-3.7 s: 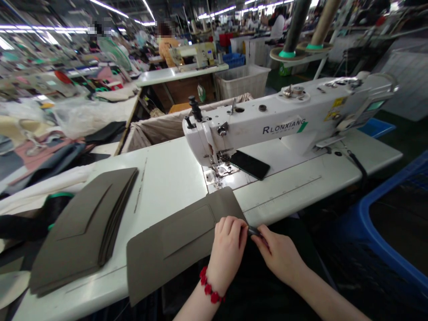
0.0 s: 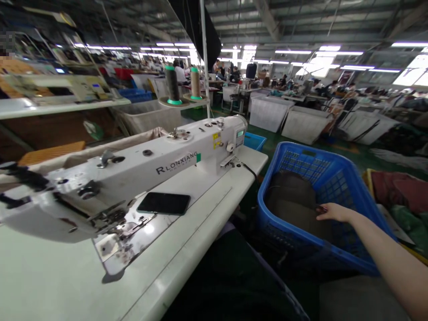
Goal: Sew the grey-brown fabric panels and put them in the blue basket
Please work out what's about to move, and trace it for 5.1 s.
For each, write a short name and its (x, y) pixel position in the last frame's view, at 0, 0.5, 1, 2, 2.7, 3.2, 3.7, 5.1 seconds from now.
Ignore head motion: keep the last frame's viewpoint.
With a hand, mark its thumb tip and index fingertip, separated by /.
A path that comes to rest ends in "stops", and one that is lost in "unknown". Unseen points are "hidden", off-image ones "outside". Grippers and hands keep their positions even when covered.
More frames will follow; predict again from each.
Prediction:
grey-brown fabric panel: (299, 217) (299, 199) outside outside outside (106, 320) (101, 310) (56, 260)
thread snips: (322, 210) (322, 188) (179, 249) (138, 261) (140, 259) stops
right hand: (313, 213)/(317, 212) (319, 187)/(325, 199) (162, 265)/(169, 268) (150, 251)/(122, 254) (150, 251)/(123, 253) (151, 252)/(125, 253) stops

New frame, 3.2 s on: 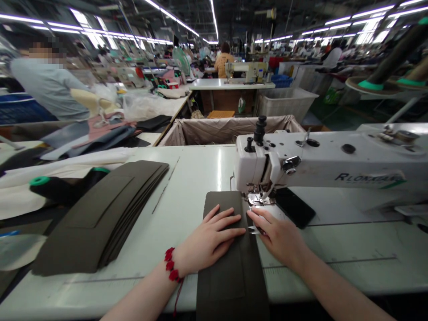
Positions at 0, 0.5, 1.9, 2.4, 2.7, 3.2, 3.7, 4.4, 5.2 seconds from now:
grey-brown fabric panel: (229, 254) (229, 242) (222, 185) (219, 176) (220, 175) (220, 176) (200, 219) (197, 283) (202, 278)
thread snips: (256, 230) (256, 230) (256, 229) (259, 232) (259, 232) (260, 231) (267, 297) outside (290, 307)
left hand: (230, 239)/(248, 232) (234, 244)/(246, 227) (231, 230)/(240, 216) (232, 229)/(237, 208) (232, 229)/(237, 207) (233, 229)/(236, 204) (205, 231)/(201, 210) (236, 311)/(240, 278) (269, 310)/(274, 305)
right hand: (264, 230)/(248, 213) (264, 230)/(249, 214) (265, 230)/(249, 214) (264, 230)/(249, 215) (264, 230)/(249, 215) (263, 230)/(249, 215) (276, 290)/(251, 262) outside outside/(292, 320)

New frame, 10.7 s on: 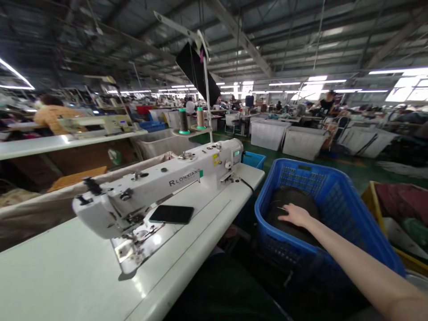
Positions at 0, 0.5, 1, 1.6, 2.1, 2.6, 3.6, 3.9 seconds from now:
grey-brown fabric panel: hidden (290, 224) (212, 243) outside outside (124, 318) (124, 318) (125, 312)
thread snips: (284, 210) (292, 209) (241, 218) (139, 268) (149, 262) stops
right hand: (278, 215)/(279, 211) (292, 213)/(295, 214) (235, 228)/(229, 215) (147, 264)/(128, 265) (156, 256)/(137, 254) (155, 257)/(137, 256) (160, 255)/(139, 256) (159, 255)/(139, 255)

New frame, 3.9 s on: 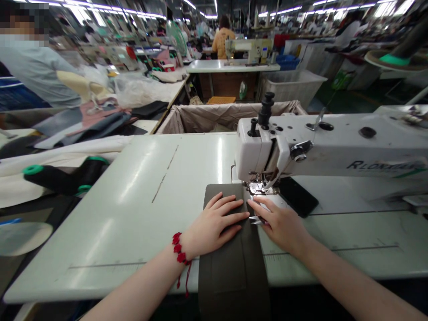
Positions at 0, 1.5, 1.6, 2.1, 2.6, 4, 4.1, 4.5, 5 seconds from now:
grey-brown fabric panel: (231, 245) (225, 191) (224, 187) (222, 173) (222, 163) (201, 192) (191, 220) (166, 257) (165, 272)
thread snips: (257, 219) (258, 220) (257, 219) (261, 220) (262, 221) (263, 220) (263, 219) (283, 299) (260, 294)
left hand: (240, 227)/(251, 216) (238, 222)/(248, 208) (238, 221)/(248, 207) (237, 217)/(245, 203) (238, 213)/(241, 192) (224, 201)/(216, 183) (211, 208)/(205, 188) (169, 272)/(196, 253) (220, 294)/(225, 265)
right hand: (265, 218)/(249, 202) (266, 219)/(250, 203) (266, 219)/(250, 203) (266, 219)/(250, 203) (264, 219)/(250, 204) (262, 219)/(248, 205) (264, 221)/(249, 207) (271, 298)/(278, 302) (259, 307)/(261, 308)

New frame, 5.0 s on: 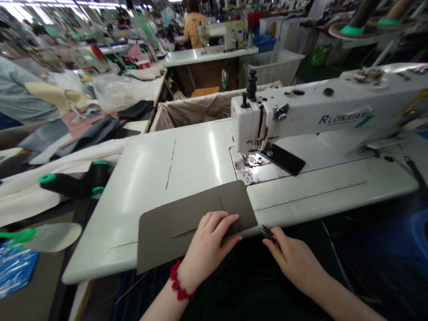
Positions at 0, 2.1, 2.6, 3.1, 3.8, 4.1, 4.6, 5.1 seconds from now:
grey-brown fabric panel: (194, 225) hidden (125, 200) stops
grey-brown fabric panel: hidden outside (317, 235) (226, 229) (240, 209) (240, 208) (240, 207) (239, 203)
thread snips: (267, 234) outside (409, 285) (250, 185) (255, 182) stops
right hand: (268, 241)/(270, 242) outside (380, 282)/(378, 281) (260, 186)/(244, 174) (261, 180)/(247, 171) stops

